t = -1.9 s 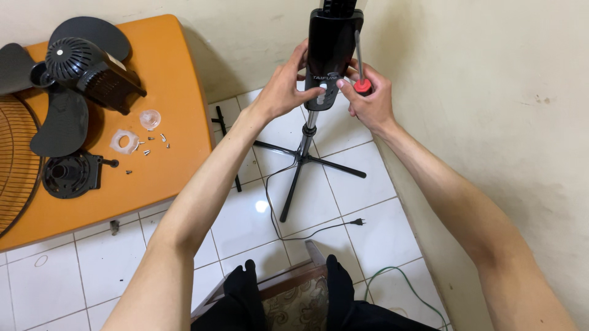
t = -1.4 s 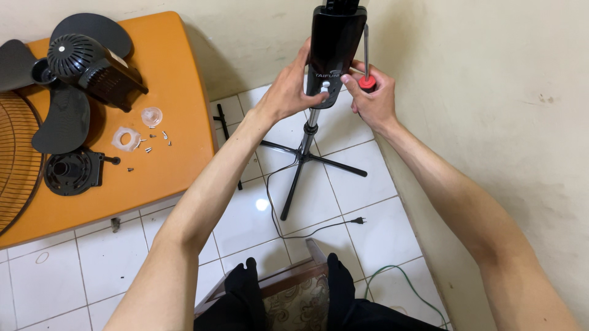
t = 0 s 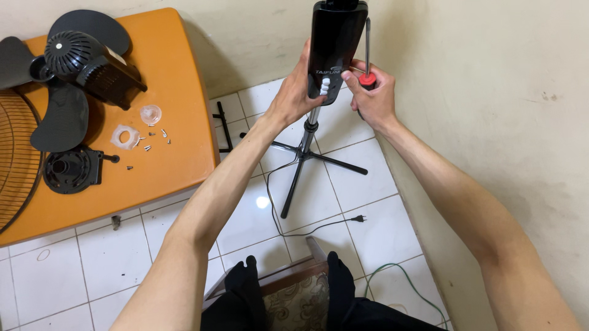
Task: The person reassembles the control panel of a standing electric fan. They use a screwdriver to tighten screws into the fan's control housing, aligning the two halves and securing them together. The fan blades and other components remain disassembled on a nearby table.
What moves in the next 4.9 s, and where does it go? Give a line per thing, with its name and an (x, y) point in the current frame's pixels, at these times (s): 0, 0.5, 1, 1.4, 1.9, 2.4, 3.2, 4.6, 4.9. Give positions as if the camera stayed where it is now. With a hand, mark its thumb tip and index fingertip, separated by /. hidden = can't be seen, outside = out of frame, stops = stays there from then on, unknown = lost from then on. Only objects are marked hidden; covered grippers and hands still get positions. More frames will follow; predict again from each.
red and black screwdriver: (367, 74) (368, 73) (368, 74) (368, 73) (367, 74) (369, 73) (387, 28) (383, 69) (383, 64)
left hand: (326, 100)/(309, 33) (325, 94)/(307, 35) (328, 85)/(311, 33) (329, 92)/(311, 33) (327, 89)/(310, 33) (330, 73)/(312, 26) (344, 30)/outside (329, 75)/(312, 13) (335, 65)/(305, 3)
right hand: (345, 74)/(347, 63) (345, 74)/(348, 63) (345, 74)/(347, 62) (346, 74)/(348, 61) (345, 75)/(347, 62) (346, 73)/(348, 63) (357, 23)/(361, 7) (365, 71)/(368, 56) (368, 65)/(368, 65)

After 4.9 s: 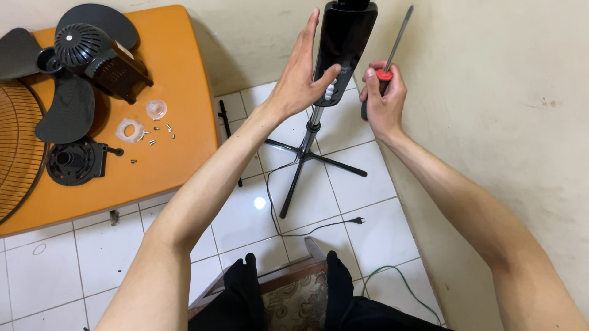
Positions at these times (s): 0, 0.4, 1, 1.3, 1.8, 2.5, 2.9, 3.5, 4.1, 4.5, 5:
red and black screwdriver: (386, 70) (397, 53) (397, 43) (384, 32) (384, 22) (391, 38) (384, 45) (388, 81) (260, 101) (203, 104) (197, 109)
black fan control housing: (343, 51) (348, 42) (331, 48) (334, 46) (338, 38) (342, 41) (344, 40) (336, 49) stops
left hand: (339, 69)/(312, 9) (379, 50)/outside (351, 56)/(324, 2) (351, 53)/outside (353, 51)/(313, 10) (331, 39)/outside (344, 53)/(322, 1) (334, 74)/(315, 25) (204, 120)/(186, 91) (165, 137)/(157, 123) (192, 133)/(178, 127)
right hand: (370, 71)/(370, 70) (385, 48)/(385, 55) (369, 42)/(372, 36) (363, 26)/(359, 6) (364, 14)/(354, 6) (362, 28)/(367, 22) (366, 32)/(358, 42) (377, 91)/(379, 72) (257, 116)/(258, 96) (206, 121)/(204, 97) (199, 126)/(198, 107)

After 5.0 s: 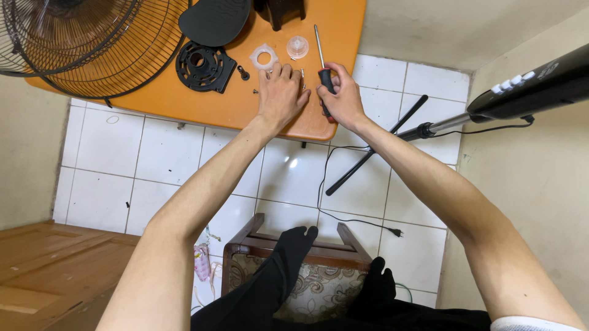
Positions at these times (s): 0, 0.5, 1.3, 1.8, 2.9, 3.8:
red and black screwdriver: (324, 70) (322, 76) (348, 89) (423, 120) (513, 160) outside
black fan control housing: (538, 90) (538, 90) (538, 90) (538, 90) (538, 90) (554, 89)
small silver screw: (302, 74) (302, 74) (313, 37) (429, 51) (583, 101) outside
left hand: (306, 92)/(295, 81) (289, 73)/(293, 68) (312, 43)/(314, 43) (410, 51)/(415, 50) (544, 99)/(554, 95) (554, 80)/outside
right hand: (319, 89)/(324, 67) (320, 92)/(322, 72) (345, 107)/(351, 80) (417, 137)/(430, 114) (505, 176)/(516, 152) outside

